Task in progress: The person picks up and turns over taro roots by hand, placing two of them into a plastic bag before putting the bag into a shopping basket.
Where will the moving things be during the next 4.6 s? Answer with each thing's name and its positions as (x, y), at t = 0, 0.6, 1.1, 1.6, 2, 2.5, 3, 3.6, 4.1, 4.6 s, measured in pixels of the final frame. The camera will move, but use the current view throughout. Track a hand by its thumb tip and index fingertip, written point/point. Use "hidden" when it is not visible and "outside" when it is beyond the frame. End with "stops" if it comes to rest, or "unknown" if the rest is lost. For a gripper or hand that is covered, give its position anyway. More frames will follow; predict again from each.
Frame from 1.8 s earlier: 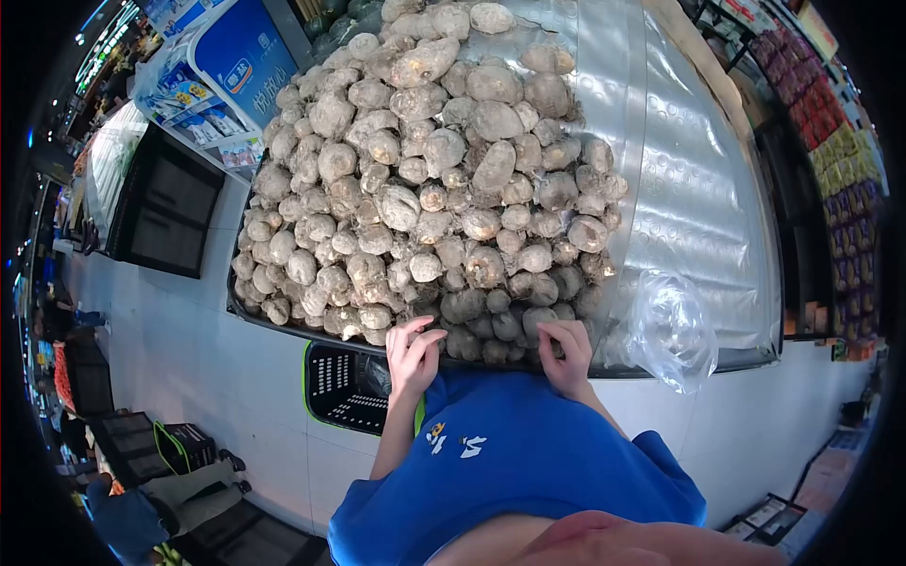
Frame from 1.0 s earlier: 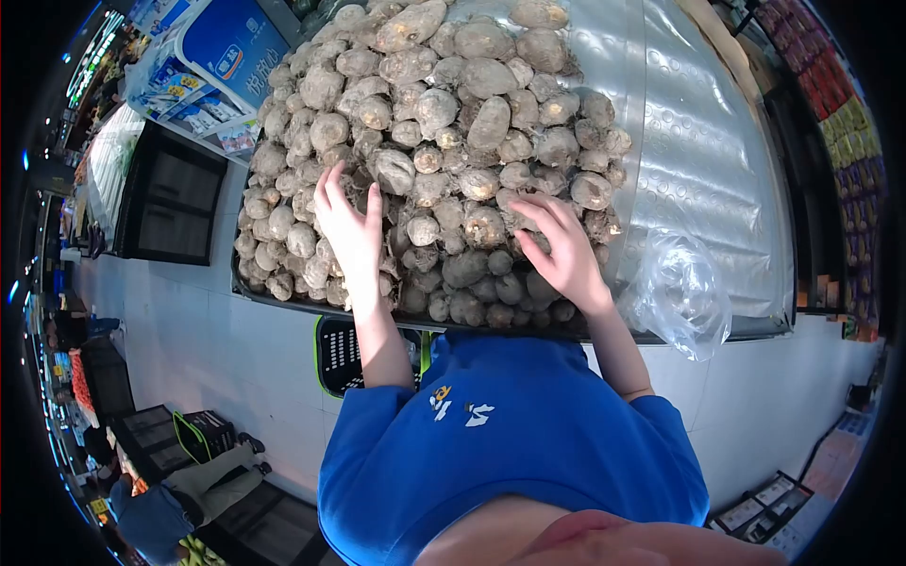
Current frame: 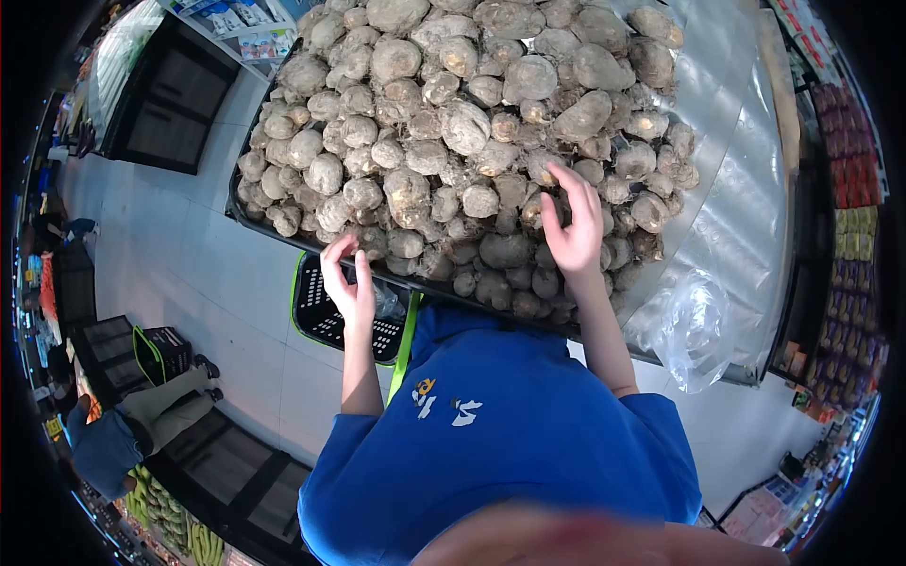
large elongated taro root: outside outside outside outside outside outside outside (531, 60) (510, 140) (519, 161)
left hand: (359, 252)/(346, 240) (356, 283)/(343, 273) (345, 274)/(339, 268) (365, 302)/(365, 307) (366, 294)/(371, 295) (365, 292)/(363, 297) (364, 287)/(364, 281) (275, 207)/(270, 196) (487, 158)/(464, 103) (494, 181)/(468, 139)
right hand: (550, 198)/(554, 169) (527, 156)/(532, 129) (539, 104)/(548, 73) (560, 118)/(572, 87) (605, 133)/(620, 110) (587, 67)/(596, 30) outside (530, 101)/(587, 17) (512, 187)/(594, 107) (544, 187)/(558, 165)

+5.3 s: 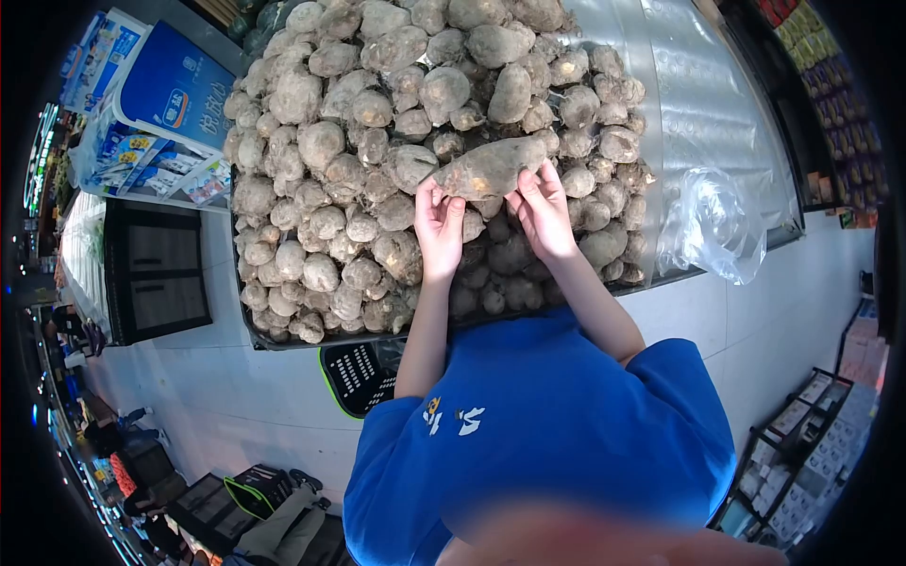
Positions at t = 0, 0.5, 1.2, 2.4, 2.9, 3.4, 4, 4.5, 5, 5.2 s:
large elongated taro root: (490, 167) (488, 168) (501, 182) (516, 235) (499, 261) (479, 271) (486, 265) (485, 268) (486, 278) (487, 281)
left hand: (460, 196)/(441, 175) (457, 195)/(434, 173) (470, 223)/(442, 167) (494, 280)/(442, 286) (483, 321)/(437, 296) (471, 340)/(428, 319) (477, 325)/(421, 305) (429, 335)/(396, 281) (430, 312)/(399, 301) (430, 311)/(400, 300)
right hand: (525, 172)/(522, 152) (521, 174)/(521, 150) (534, 202)/(527, 151) (584, 255)/(572, 181) (575, 294)/(565, 204) (558, 284)/(538, 214) (556, 291)/(548, 210) (532, 322)/(584, 221) (529, 343)/(577, 246) (527, 353)/(583, 264)

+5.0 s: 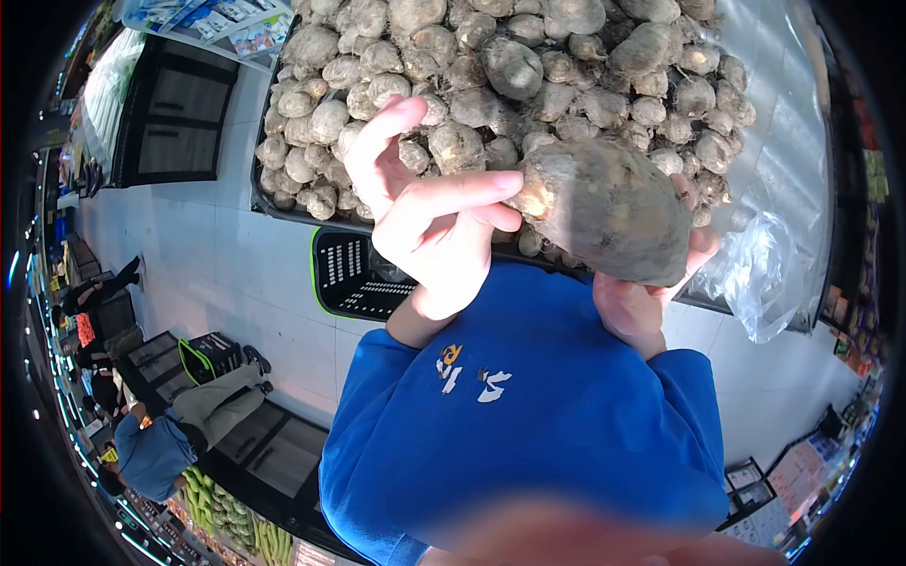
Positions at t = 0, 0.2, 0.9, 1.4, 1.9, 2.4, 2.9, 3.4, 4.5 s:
large elongated taro root: (603, 208) (604, 212) (597, 224) (604, 224) (597, 221) (601, 216) (599, 213) (584, 206) (634, 207)
left hand: (534, 217)/(501, 187) (533, 217)/(501, 187) (514, 203)/(477, 182) (531, 244)/(503, 224) (552, 268)/(540, 246) (564, 263)/(554, 241) (558, 269)/(554, 230) (554, 296)/(533, 191) (616, 260)/(607, 147)
right hand: (609, 303)/(697, 223) (602, 313)/(701, 243) (591, 297)/(690, 275) (602, 316)/(687, 239) (634, 292)/(670, 190) (648, 276)/(665, 180) (657, 274)/(654, 173) (651, 236)/(622, 166) (646, 239)/(679, 190)

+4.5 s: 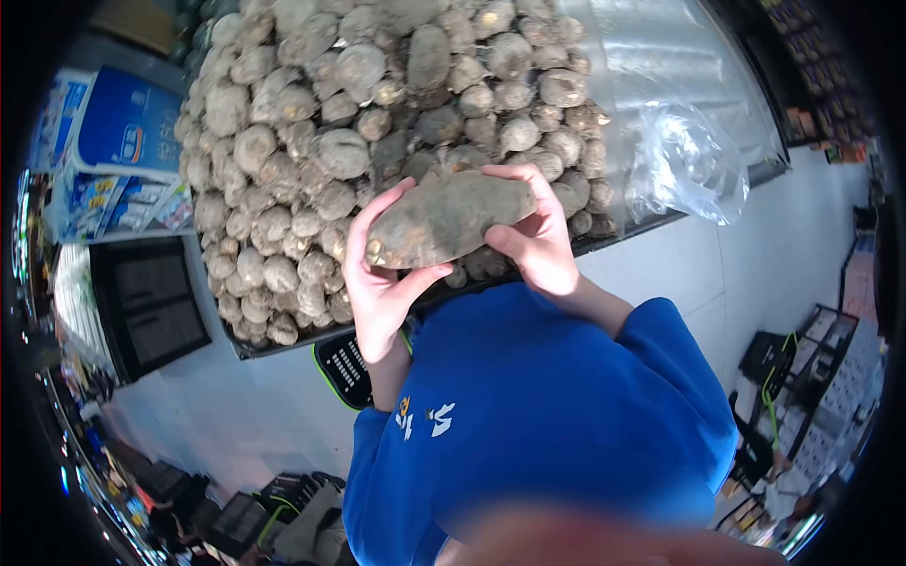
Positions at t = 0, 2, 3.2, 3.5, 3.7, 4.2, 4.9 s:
large elongated taro root: (450, 218) (653, 190) (667, 185) stops
clear plastic bag: (685, 163) (654, 179) (665, 169) (658, 181) (670, 180) stops
left hand: (459, 273)/(394, 189) (664, 177)/(652, 168) (637, 221)/(642, 186) (591, 255)/(597, 224) (435, 213)/(428, 168) (349, 209)/(321, 185) (368, 119)/(337, 82)
right hand: (478, 237)/(489, 170) (656, 203)/(666, 171) (691, 242)/(709, 163) (661, 201)/(672, 160) (547, 183)/(548, 142) (400, 145)/(383, 113) (397, 102)/(395, 70)

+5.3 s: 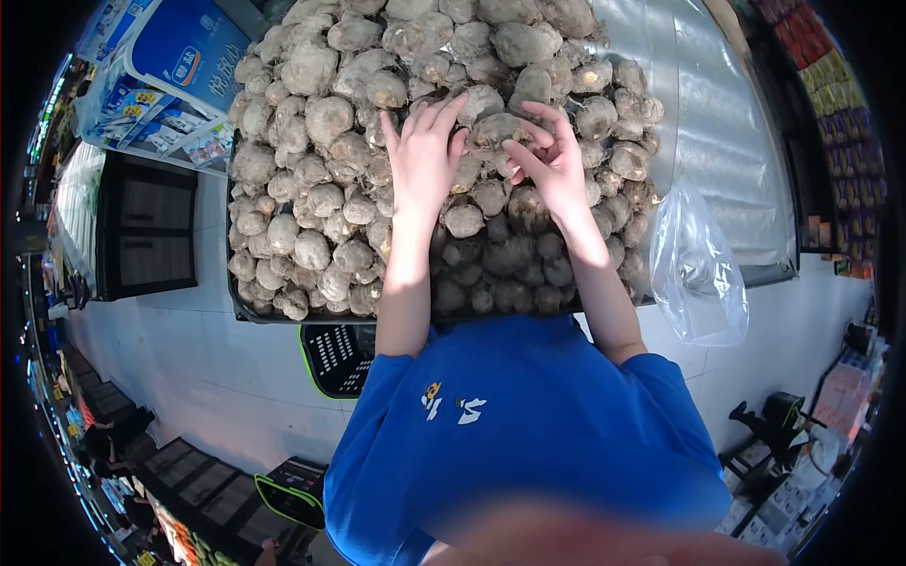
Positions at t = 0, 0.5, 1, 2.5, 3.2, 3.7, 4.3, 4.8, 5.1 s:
small hairy taro root: (500, 133) (503, 149) (491, 204) (513, 195) (522, 198) (529, 206) (703, 270) (691, 263) (685, 259)
clear plastic bag: (698, 269) (698, 269) (698, 269) (698, 269) (698, 269) (698, 269) (698, 269) (667, 250) (679, 256)
left hand: (460, 133)/(462, 96) (462, 173)/(449, 129) (468, 241)/(447, 171) (497, 229)/(469, 199) (506, 239)/(458, 185) (519, 221)/(503, 199) (690, 264)/(704, 251) (666, 241)/(680, 224) (662, 252)/(685, 235)
right hand: (506, 147)/(524, 109) (531, 156)/(527, 114) (527, 226)/(520, 146) (532, 214)/(540, 157) (537, 221)/(550, 165) (539, 211)/(551, 208) (692, 282)/(705, 283) (671, 258)/(671, 258) (685, 273)/(684, 276)

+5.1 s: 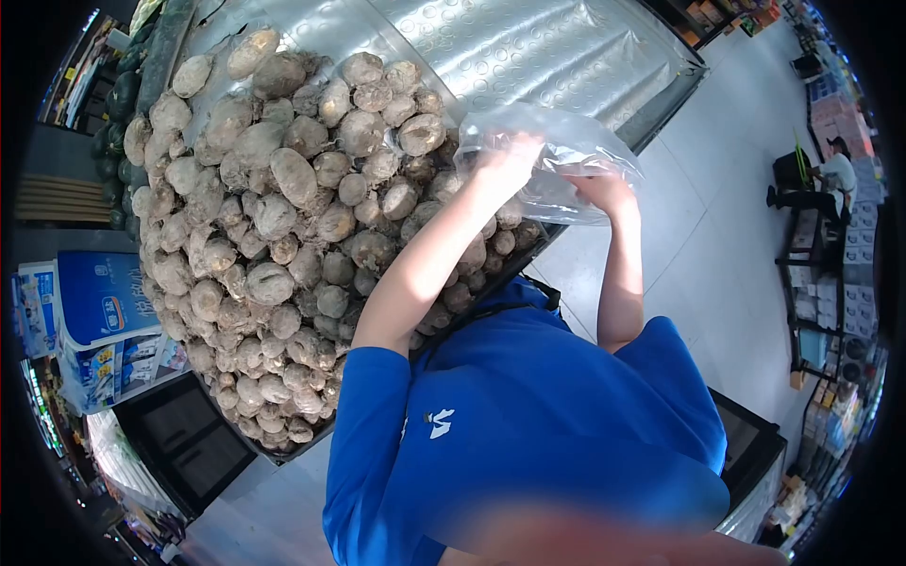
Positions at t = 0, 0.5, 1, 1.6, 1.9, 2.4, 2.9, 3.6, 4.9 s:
clear plastic bag: (549, 163) (530, 184) (535, 198) stops
small round taro root: (296, 375) (296, 375) (296, 375) (296, 375) (296, 375) (296, 375) (296, 375) (296, 375) (222, 352)
left hand: (526, 176)/(537, 142) (474, 248)/(499, 193) (288, 344)/(262, 331) (267, 396)/(249, 391) (249, 394)/(225, 398) (271, 405)/(241, 405) (281, 413)/(253, 412) (297, 404)/(270, 396) (214, 378)/(212, 372)
right hand: (563, 175)/(572, 175) (562, 217)/(562, 174) (319, 304)/(293, 274) (319, 300)/(299, 272) (324, 304)/(302, 279) (328, 322)/(309, 302) (326, 325)/(307, 309) (298, 388)/(270, 384) (227, 374)/(199, 358)

